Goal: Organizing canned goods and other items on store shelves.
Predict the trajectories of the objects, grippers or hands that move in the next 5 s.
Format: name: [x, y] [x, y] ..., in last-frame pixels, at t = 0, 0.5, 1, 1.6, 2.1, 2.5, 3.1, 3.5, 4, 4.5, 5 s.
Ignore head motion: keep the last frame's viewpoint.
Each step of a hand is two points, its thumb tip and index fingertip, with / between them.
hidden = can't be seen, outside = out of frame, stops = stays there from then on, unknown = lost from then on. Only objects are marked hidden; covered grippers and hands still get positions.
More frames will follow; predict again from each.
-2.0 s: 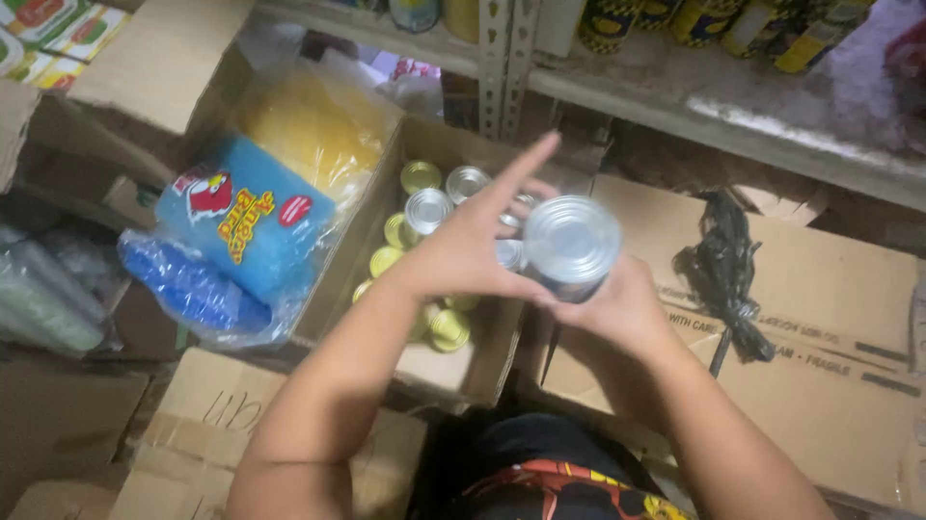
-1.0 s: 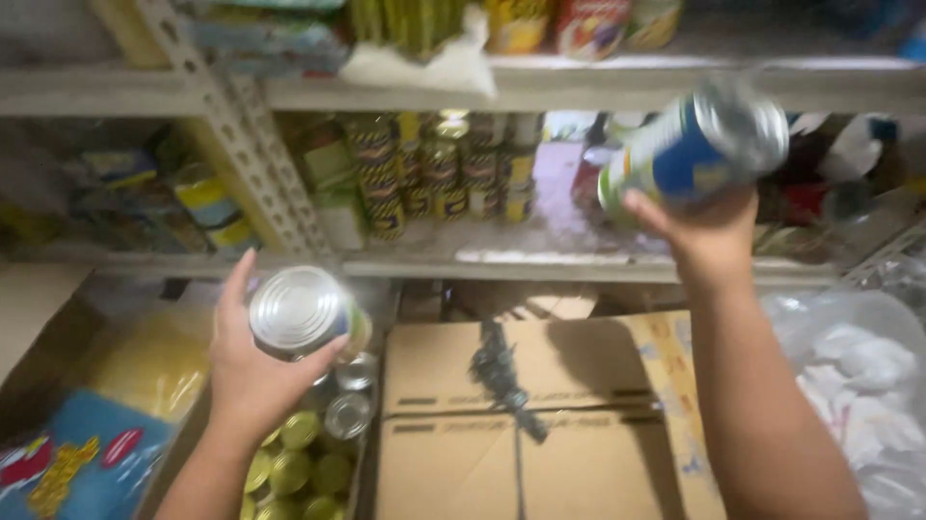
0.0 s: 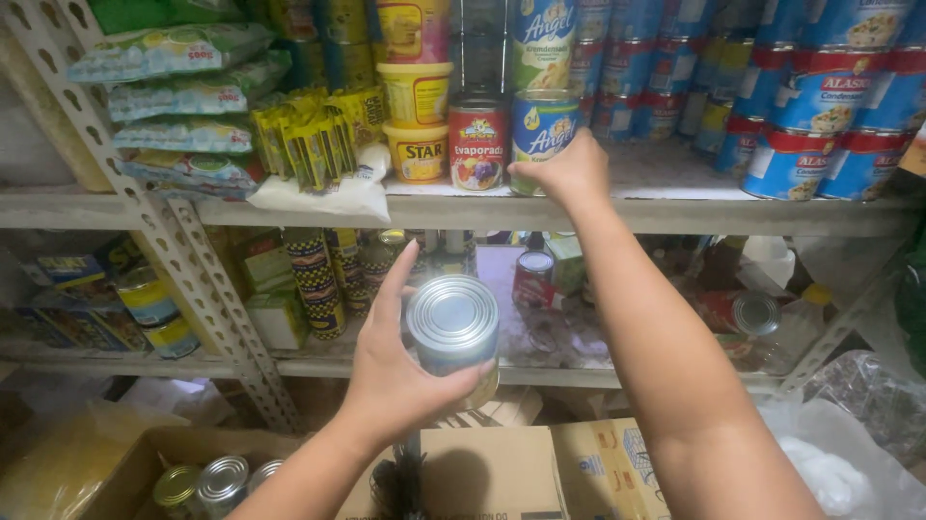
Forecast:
blue-green Angel milk can: [453, 335] [448, 345] [476, 286] [596, 11] [554, 32] stops
left hand: [482, 366]/[408, 243] [477, 371]/[401, 251] [506, 296]/[408, 181] [573, 205]/[525, 144] [584, 235]/[531, 165] [585, 238]/[536, 170] [584, 235]/[548, 169] stops
right hand: [513, 169]/[565, 141] [515, 170]/[560, 143] [554, 198]/[564, 121] [568, 49]/outside [542, 64]/[579, 16] [539, 72]/[584, 20] [535, 79]/[556, 56] [539, 86]/[559, 68] [548, 86]/[555, 72] [547, 88]/[557, 72] [541, 92]/[557, 72]

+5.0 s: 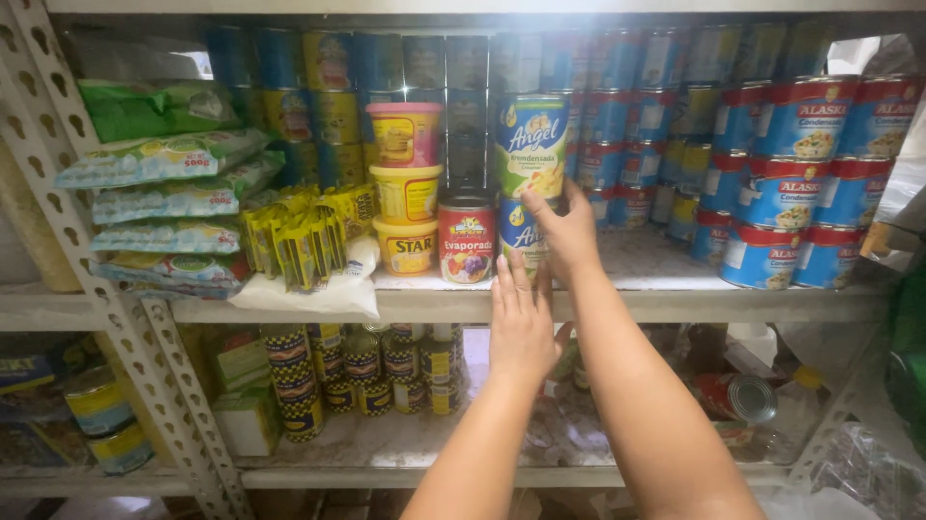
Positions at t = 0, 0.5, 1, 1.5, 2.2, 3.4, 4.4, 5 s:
blue-green Angel milk can: hidden hidden hidden hidden outside outside outside [689, 275]
blue-green Angel milk can: hidden hidden hidden hidden outside outside outside [560, 409]
left hand: [571, 324]/[537, 259] [572, 323]/[539, 260] [572, 323]/[540, 258] [534, 313]/[545, 269] outside outside outside/[90, 474] [596, 423]/[506, 305]
right hand: [525, 193]/[537, 175] [527, 193]/[537, 174] [527, 191]/[538, 173] [538, 289]/[586, 251] outside outside outside/[365, 466] [680, 264]/[696, 227]

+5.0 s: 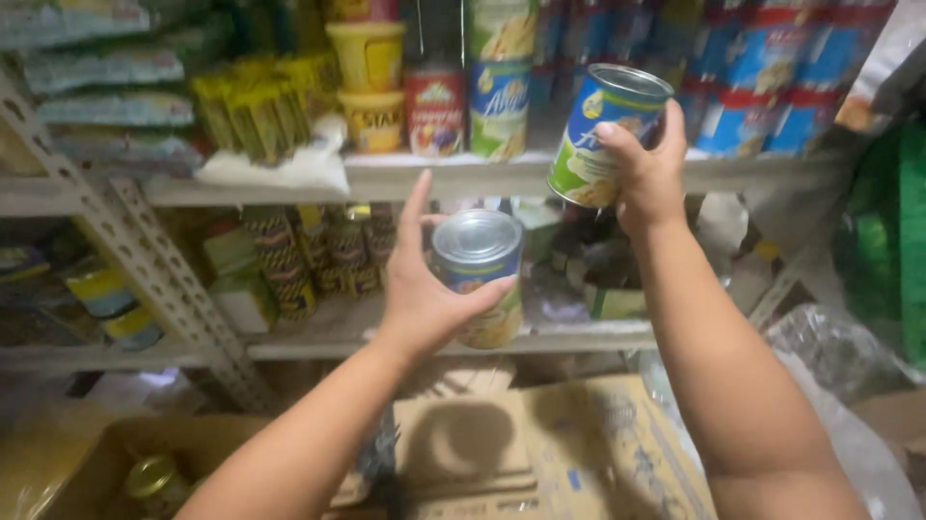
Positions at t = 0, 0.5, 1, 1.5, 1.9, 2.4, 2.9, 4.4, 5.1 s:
blue-green Angel milk can: [502, 29] [502, 29] [502, 29] [502, 29] [502, 29] [502, 29] outside outside outside
blue-green Angel milk can: [605, 136] [575, 95] [578, 63] [578, 63] hidden hidden hidden hidden hidden
blue-green Angel milk can: [479, 274] [533, 205] [568, 149] [582, 111] [575, 110] [562, 107] stops
left hand: [505, 283]/[419, 172] [561, 196]/[476, 100] [599, 141]/[501, 53] [561, 168]/[538, 114] [554, 199]/[542, 147] [551, 200]/[545, 154] [561, 187]/[549, 153] [553, 202]/[548, 150] [244, 466]/[255, 439]
right hand: [607, 129]/[633, 90] [565, 81]/[577, 53] [618, 129]/[617, 47] [566, 138]/[610, 78] [558, 129]/[593, 87] [539, 128]/[597, 68] [473, 21]/outside [569, 88]/[610, 40] outside/[330, 481]

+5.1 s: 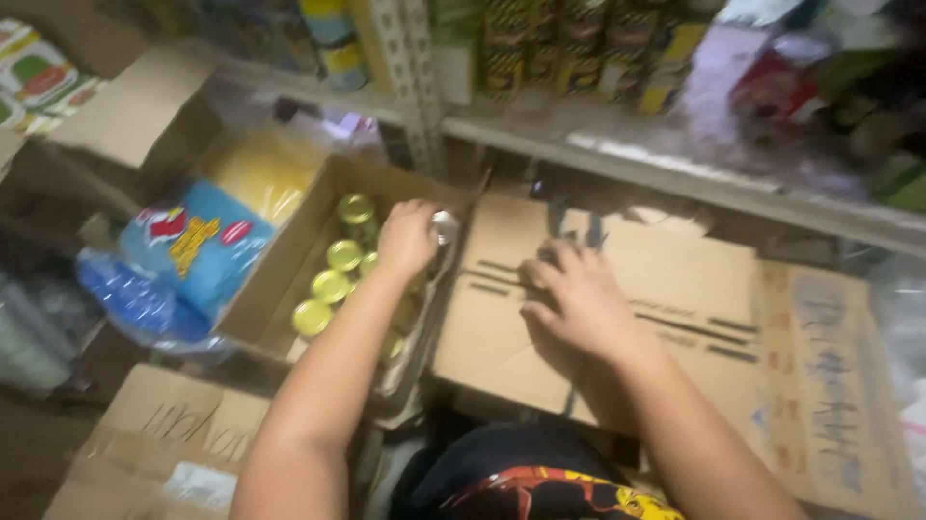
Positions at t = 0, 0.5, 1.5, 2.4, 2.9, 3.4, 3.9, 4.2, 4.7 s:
blue-green Angel milk can: [440, 231] [440, 236] [537, 167] outside outside outside hidden hidden hidden
left hand: [432, 228]/[443, 208] [445, 267]/[423, 215] [520, 110]/[551, 110] outside outside outside [616, 249]/[639, 193] [517, 355]/[515, 307] [398, 267]/[381, 225]
right hand: [527, 309]/[528, 269] [490, 306]/[506, 271] [579, 267]/[623, 173] unknown

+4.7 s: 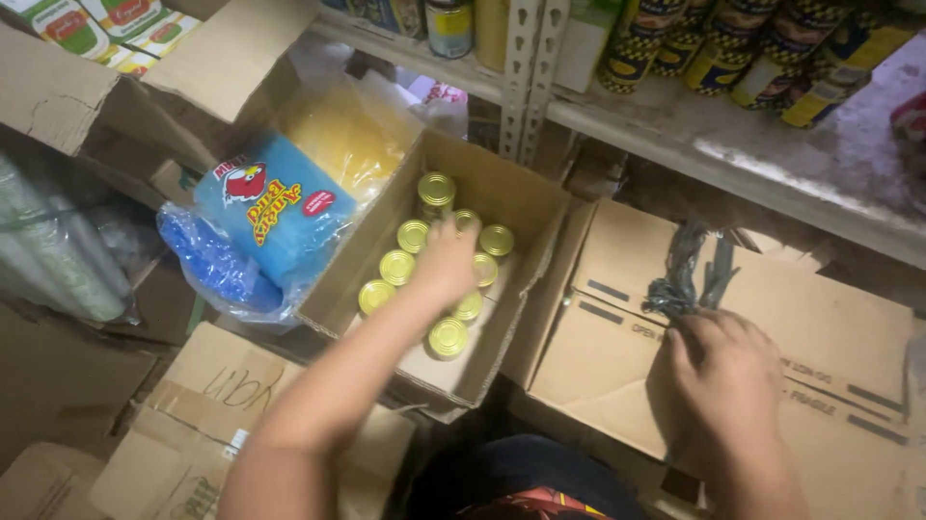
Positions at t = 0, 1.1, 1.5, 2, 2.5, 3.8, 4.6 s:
small yellow-blue checkered can: [435, 195] [515, 230] [578, 238] [584, 237] [585, 231] [710, 88] [704, 67]
small yellow-blue checkered can: [496, 241] [496, 241] [496, 241] [496, 241] [509, 216] [624, 232] [648, 203]
left hand: [486, 269]/[472, 220] [528, 239]/[509, 169] [497, 233]/[496, 206] [506, 236]/[499, 214] [520, 239]/[493, 180] [613, 206]/[631, 217] [647, 178]/[638, 185]
right hand: [672, 337]/[685, 319] [519, 288]/[585, 187] [563, 240]/[610, 209] [583, 236]/[601, 214] [585, 234]/[599, 210] [686, 93]/[729, 58] [672, 117]/[664, 139]

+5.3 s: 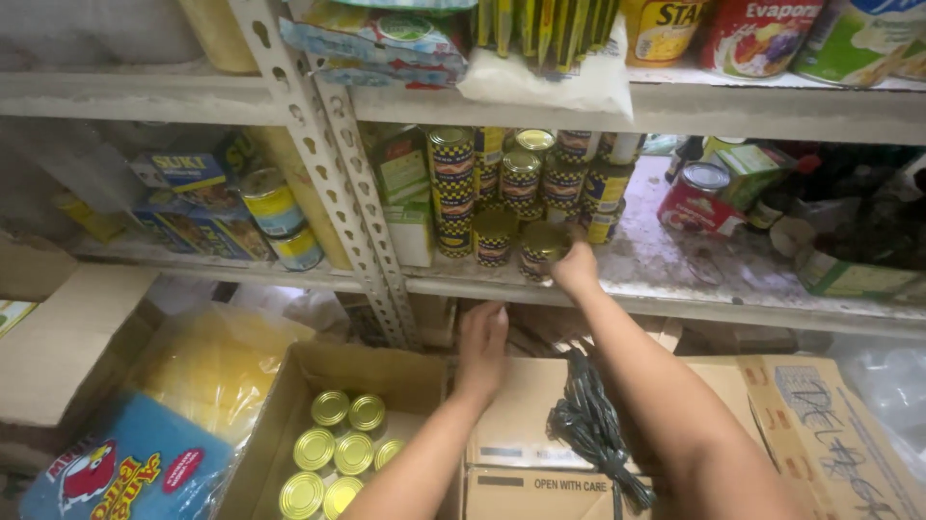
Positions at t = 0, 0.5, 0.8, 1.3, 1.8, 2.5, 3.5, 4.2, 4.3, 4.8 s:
small yellow-blue checkered can: [389, 456] [389, 456] [389, 456] [388, 462] [403, 390] [414, 389] [519, 297] [499, 209] [499, 210] [494, 200]
small yellow-blue checkered can: [354, 454] [354, 454] [354, 454] [354, 454] [354, 454] [350, 450] [461, 324] [485, 337] stops
left hand: [499, 317]/[497, 303] [488, 304]/[491, 303] [381, 321]/[391, 317] [398, 470]/[396, 440] [399, 397]/[382, 356] [366, 449]/[352, 424] [431, 307]/[465, 300] [466, 326]/[494, 317] stops
right hand: [535, 259]/[561, 225] [504, 271]/[518, 235] [457, 393]/[444, 346] [459, 399]/[456, 375] [416, 451]/[404, 363] [421, 434]/[418, 361] [508, 298]/[500, 295] [481, 225]/[516, 190] [479, 223]/[508, 190] [476, 219]/[519, 185]

